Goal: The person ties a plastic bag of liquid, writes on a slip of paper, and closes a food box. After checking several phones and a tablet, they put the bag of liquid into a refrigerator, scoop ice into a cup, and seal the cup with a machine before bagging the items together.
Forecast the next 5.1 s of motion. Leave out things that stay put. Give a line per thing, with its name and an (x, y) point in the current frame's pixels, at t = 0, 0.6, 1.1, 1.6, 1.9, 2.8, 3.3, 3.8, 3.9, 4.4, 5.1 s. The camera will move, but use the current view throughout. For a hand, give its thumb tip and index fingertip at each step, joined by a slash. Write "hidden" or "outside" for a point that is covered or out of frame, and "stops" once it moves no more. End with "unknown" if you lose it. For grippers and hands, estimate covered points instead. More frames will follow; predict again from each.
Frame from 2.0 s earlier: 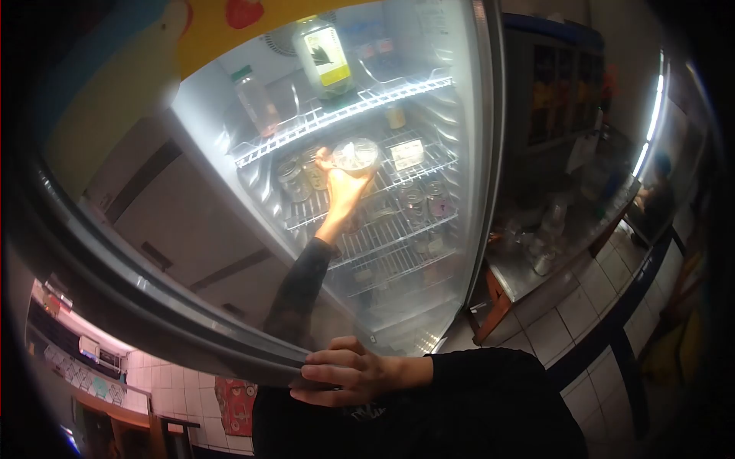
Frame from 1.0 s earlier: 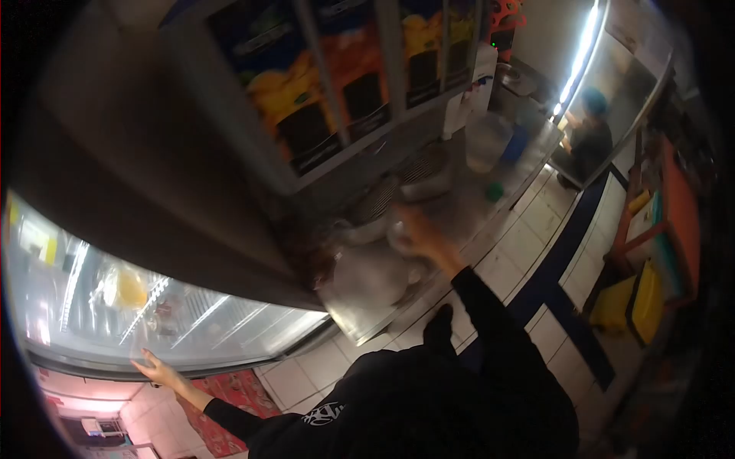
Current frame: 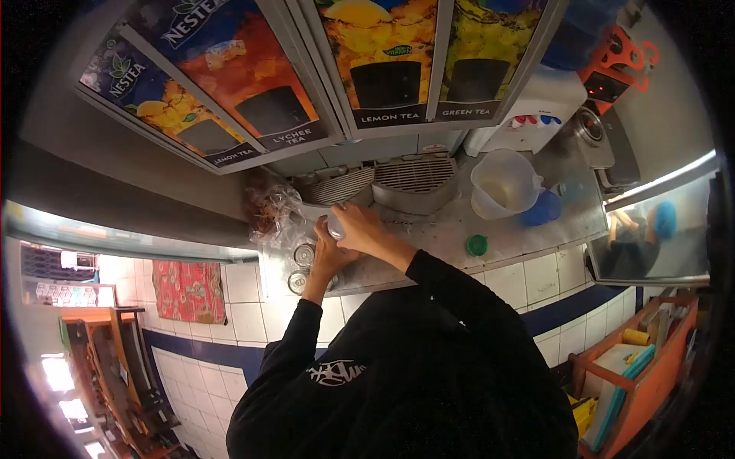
clear plastic cup: (334, 227) (477, 193) (350, 160) (324, 191) (376, 162) (371, 158) (359, 159) (353, 168) (376, 164) (553, 255) (623, 196)
gray cooler lid with white underside: hidden (621, 139) (621, 139) (618, 129) (626, 122) (637, 141) (638, 145) (646, 134) (648, 135) (641, 116) (641, 116)
metal ice scoop: hidden hidden hidden hidden hidden hidden hidden (594, 128) (594, 128) (577, 131) (576, 128)
left hand: (363, 252)/(327, 215) (479, 205)/(440, 168) (355, 152)/(342, 145) (336, 179)/(332, 182) (379, 143)/(361, 139) (367, 146)/(344, 141) (356, 148)/(326, 146) (351, 154)/(330, 155) (376, 153)/(354, 155) (565, 252)/(551, 278) (632, 199)/(620, 198)
right hand: (341, 240)/(335, 210) (493, 228)/(490, 183) (639, 185)/(639, 178) (601, 157)/(601, 142) (628, 146)/(630, 136) (660, 153)/(673, 139) (660, 152)/(673, 138) (662, 145)/(670, 135) (661, 144)/(670, 134) (577, 134)/(574, 127) (572, 137)/(567, 135)

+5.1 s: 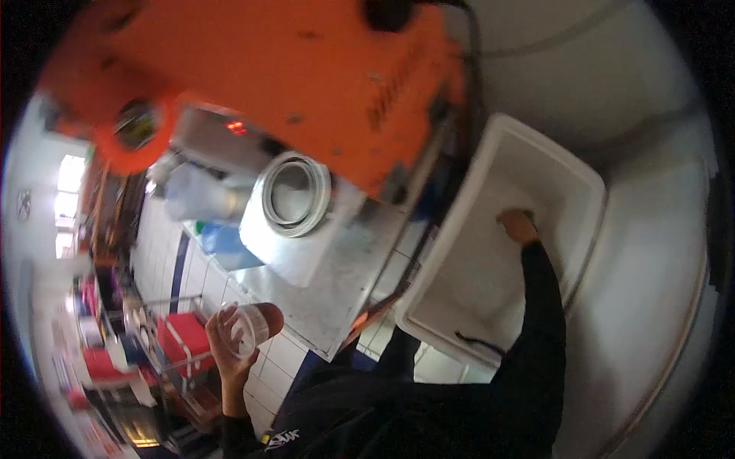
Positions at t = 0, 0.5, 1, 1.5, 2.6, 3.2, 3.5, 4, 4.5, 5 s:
clear plastic cup: (250, 326) (299, 334) (329, 331) (349, 327) (396, 296) (456, 281) (464, 286) (458, 291) (251, 240) (257, 187)
gray cooler lid with white underside: (637, 310) (637, 310) (637, 310) (637, 310) (637, 310) (637, 310) (637, 310) (637, 310) (627, 316) (552, 257)
metal ice scoop: (523, 217) (535, 193) (529, 209) (487, 239) (487, 249) (507, 269) (513, 271) (537, 266) (527, 221) (527, 221)
left hand: (259, 348)/(217, 310) (311, 369)/(275, 311) (340, 362)/(310, 307) (357, 356)/(334, 302) (405, 323)/(384, 268) (459, 308)/(458, 254) (463, 317)/(462, 264) (465, 325)/(447, 263) (277, 282)/(225, 218) (265, 216)/(237, 167)
right hand: (507, 225)/(502, 216) (534, 203)/(543, 194) (537, 219)/(544, 206) (503, 232)/(503, 220) (514, 259)/(513, 249) (551, 315)/(552, 312) (555, 330)/(559, 315) (564, 339)/(573, 316) (638, 391)/(664, 388) (487, 348)/(541, 334)

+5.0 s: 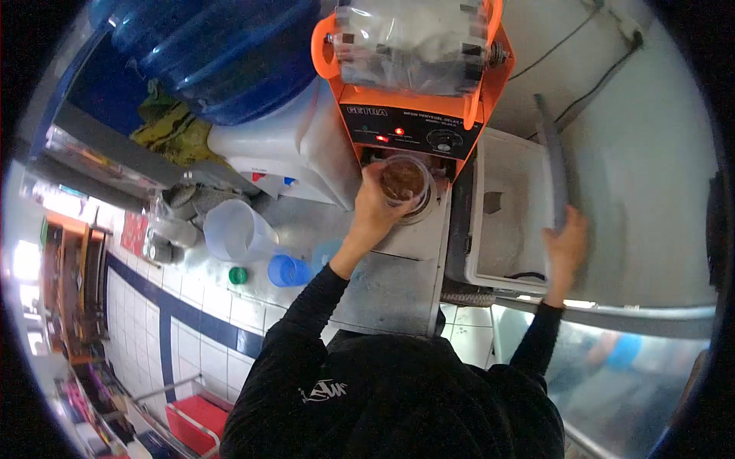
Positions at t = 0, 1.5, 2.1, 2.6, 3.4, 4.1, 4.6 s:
gray cooler lid with white underside: (555, 184) (521, 210) stops
metal sliding cup tray of the sealer: (408, 218) (406, 212) (411, 174) (416, 168) (429, 145) (412, 161) (406, 166)
metal sealer lever with black grip: hidden hidden hidden hidden outside (526, 173) outside
roll of clear sealing film: (411, 40) outside (404, 34) (386, 47) (409, 38) (418, 44) (418, 44)
left hand: (415, 200)/(385, 167) outside (479, 93)/(458, 34) (474, 106)/(451, 44) (474, 107)/(459, 49) (453, 147)/(424, 105) (395, 174)/(388, 167)
right hand: (552, 233)/(571, 209) (395, 247)/(396, 242) (409, 196)/(409, 199) (415, 168)/(420, 177) unknown

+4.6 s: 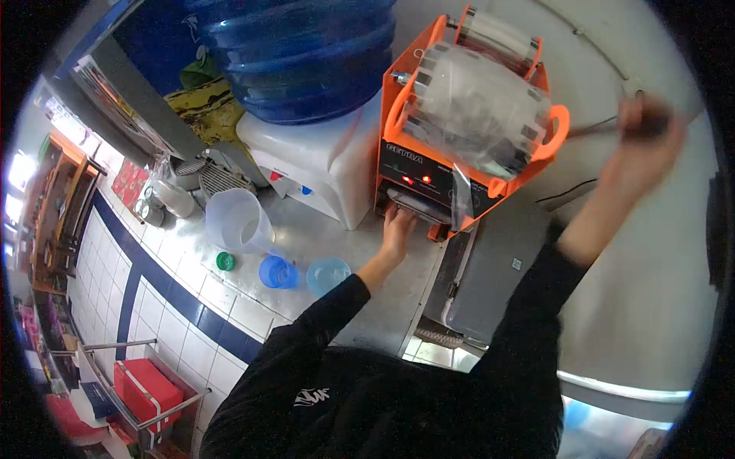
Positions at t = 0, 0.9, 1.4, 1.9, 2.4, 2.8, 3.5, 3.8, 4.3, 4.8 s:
clear plastic cup: (424, 219) (424, 219) (409, 226) (411, 228) (413, 224) (404, 229) (81, 256) (62, 282) (53, 331) (40, 292)
metal sliding cup tray of the sealer: (418, 207) (405, 239) (404, 243) (404, 243) (404, 243) (404, 243) hidden hidden hidden hidden
metal sealer lever with black grip: (614, 124) (576, 48) (576, 48) (576, 48) (576, 48) (576, 48) hidden hidden hidden hidden
left hand: (406, 212)/(400, 202) (360, 267)/(379, 262) (385, 242)/(401, 239) (380, 223)/(393, 219) (377, 225)/(388, 219) (369, 259)/(382, 249) (106, 266)/(127, 265) (65, 290)/(71, 278) (53, 330)/(55, 327) (38, 296)/(36, 299)
right hand: (671, 121)/(632, 99) (468, 257)/(472, 253) (413, 248)/(413, 249) (429, 260)/(428, 261) (444, 318)/(437, 295) (405, 249)/(401, 206) (70, 257)/(73, 236) (59, 282)/(56, 275) (49, 317)/(44, 319) (39, 294)/(39, 284)

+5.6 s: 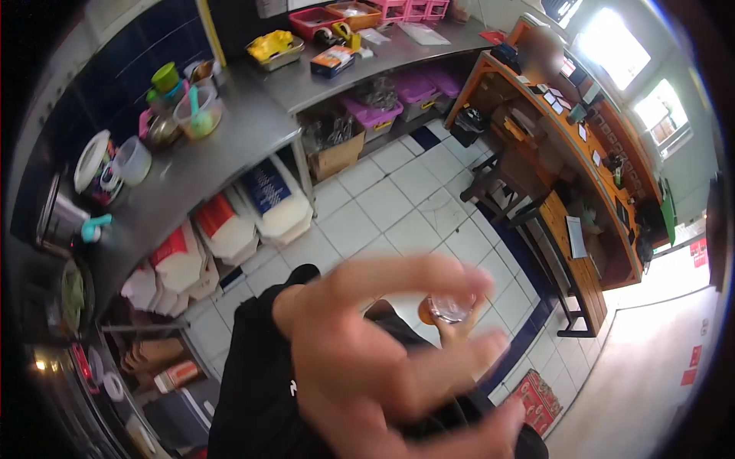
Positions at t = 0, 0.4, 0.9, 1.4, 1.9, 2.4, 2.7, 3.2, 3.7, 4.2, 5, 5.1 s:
clear plastic cup: (447, 308) (449, 116) (389, 46) stops
clear plastic drink bag: hidden (371, 37) (371, 37) (371, 37) (370, 35) (409, 2) (395, 15) (403, 22) (419, 20) (432, 15) (465, 23) (470, 25)
left hand: (461, 356)/(491, 381) (398, 69)/(403, 61) (384, 34)/(383, 31) (378, 39)/(373, 33) (375, 38)/(369, 32) (383, 23)/(373, 17) (397, 9)/(397, 12) (388, 11)/(387, 12) (416, 12)/(419, 14) (428, 8)/(427, 8) (463, 19)/(460, 17) (470, 23)/(467, 22)
right hand: (430, 308)/(473, 279) (436, 116)/(460, 100) (394, 48)/(395, 34) (384, 34)/(382, 32) (379, 36)/(376, 33) outside (414, 6)/(412, 7) (427, 25)/(425, 27) (422, 18)/(421, 14) (445, 2)/(447, 7) (470, 17)/(472, 17) (476, 17)/(479, 18)

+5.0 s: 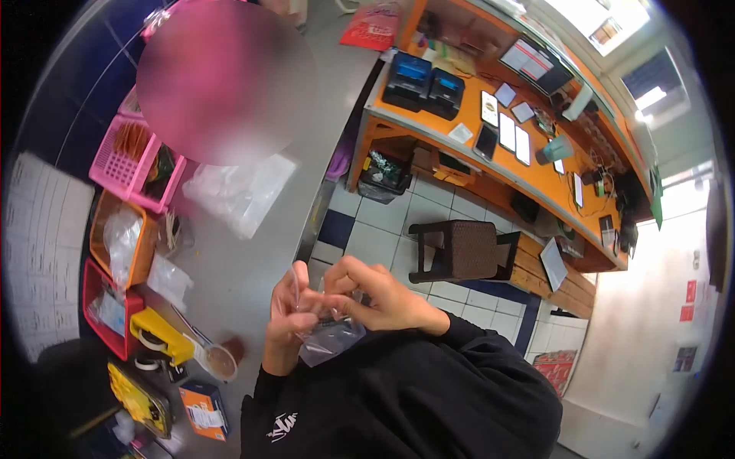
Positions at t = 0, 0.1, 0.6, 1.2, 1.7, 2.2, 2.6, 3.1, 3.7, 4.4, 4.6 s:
clear plastic cup: (224, 359) (224, 359) (224, 359) (224, 359) (224, 359) (218, 364) (225, 397) (203, 392) (209, 367) (193, 381) (193, 381)
clear plastic drink bag: (328, 327) (352, 322) (402, 298) (392, 358) (295, 388) (263, 426) (217, 412) (200, 402) (209, 368) (196, 367) (188, 375)
left hand: (315, 319)/(297, 292) (342, 313)/(326, 287) (363, 308)/(369, 296) (358, 367)/(350, 359) (290, 407)/(293, 381) (268, 441)/(262, 431) (238, 414)/(209, 409) (221, 408)/(191, 398) (214, 375)/(190, 367) (195, 381)/(173, 371) (196, 375)/(176, 362)
right hand: (331, 299)/(337, 285) (355, 299)/(364, 284) (424, 281)/(428, 260) (446, 329)/(431, 316) (332, 381)/(304, 369) (229, 378)/(194, 370) (223, 412)/(195, 384) (217, 393)/(179, 397) (236, 349)/(205, 363) (220, 330)/(207, 339) (202, 357)/(191, 368)

